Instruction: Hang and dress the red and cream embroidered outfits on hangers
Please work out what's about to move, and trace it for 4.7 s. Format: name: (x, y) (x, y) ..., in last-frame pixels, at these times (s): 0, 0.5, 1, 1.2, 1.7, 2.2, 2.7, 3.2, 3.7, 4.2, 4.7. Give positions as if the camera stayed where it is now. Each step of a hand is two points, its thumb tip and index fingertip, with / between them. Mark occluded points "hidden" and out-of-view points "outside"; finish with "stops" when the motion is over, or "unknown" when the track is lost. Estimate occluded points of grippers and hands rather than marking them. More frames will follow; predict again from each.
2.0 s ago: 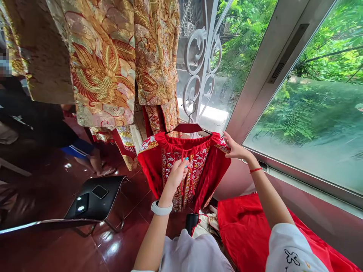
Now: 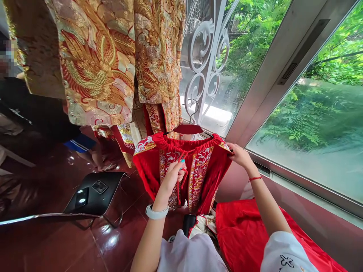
red embroidered drawstring skirt: (186, 166) (184, 166) (186, 167) (185, 166) (184, 166) (182, 166) (181, 166) (184, 166) (182, 163) (177, 157) (181, 165)
left hand: (188, 161)/(180, 169) (183, 160)/(176, 169) (187, 159)/(179, 169) (186, 160)/(179, 169) (185, 163)/(185, 169) (183, 162)/(187, 165) (178, 147)/(174, 160) (175, 153)/(180, 151) (175, 155)/(183, 143) (166, 152)/(176, 150) (184, 160)/(184, 143)
right hand: (228, 155)/(223, 144) (226, 157)/(218, 147) (228, 154)/(227, 150) (231, 153)/(228, 151) (226, 154)/(226, 151) (191, 153)/(192, 160) (201, 147)/(196, 150) (203, 153)/(199, 154) (193, 140)/(193, 143) (192, 146)/(192, 148) (191, 147)/(190, 148)

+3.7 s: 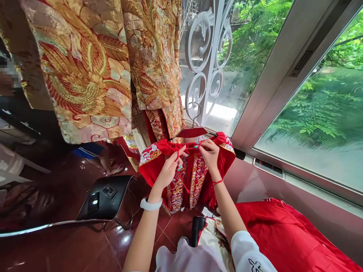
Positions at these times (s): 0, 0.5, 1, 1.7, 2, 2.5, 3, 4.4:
red embroidered drawstring skirt: (187, 170) (182, 163) (187, 172) (193, 181) (190, 182) (190, 178) (189, 179) (187, 176)
left hand: (180, 162)/(188, 148) (170, 159)/(180, 156) (190, 167)/(188, 148) (188, 163)/(184, 148) (193, 157)/(199, 151) (192, 155)/(192, 156) (177, 157)/(175, 161) (158, 142)/(156, 143)
right hand: (198, 144)/(198, 148) (197, 150)/(197, 153) (196, 152)/(195, 152) (205, 143)/(207, 154) (191, 162)/(194, 164) (191, 153)/(191, 155) (208, 147)/(207, 150) (229, 149)/(221, 136)

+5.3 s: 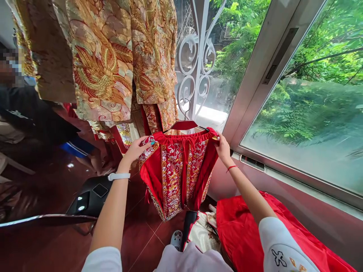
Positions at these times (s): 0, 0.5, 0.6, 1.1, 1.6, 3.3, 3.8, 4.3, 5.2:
left hand: (154, 144)/(152, 140) (150, 141)/(151, 138) (149, 140)/(151, 137) (154, 132)/(155, 131) (153, 133)/(155, 132) (167, 155)/(160, 146) (158, 158)/(158, 159) (154, 159)/(156, 161) (144, 147)/(150, 133)
right hand: (216, 145)/(215, 133) (218, 140)/(211, 135) (214, 145)/(209, 135) (210, 130)/(208, 133) (218, 134)/(215, 132) (211, 133)/(209, 136) (206, 149)/(206, 145) (206, 154)/(207, 154) unknown

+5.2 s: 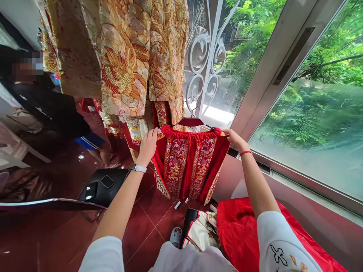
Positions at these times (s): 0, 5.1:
red embroidered jacket: (248, 234) (111, 167)
left hand: (152, 141)/(158, 128) (97, 132)/(102, 135)

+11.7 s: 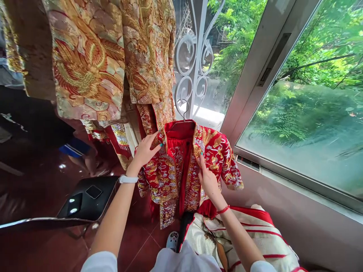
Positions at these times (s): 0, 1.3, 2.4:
red embroidered jacket: (184, 166) (166, 166) (168, 157)
left hand: (159, 144)/(158, 132) (176, 149)/(176, 134) (127, 140)/(127, 140)
right hand: (201, 174)/(201, 158) (207, 166)/(210, 153) (218, 133)/(219, 136)

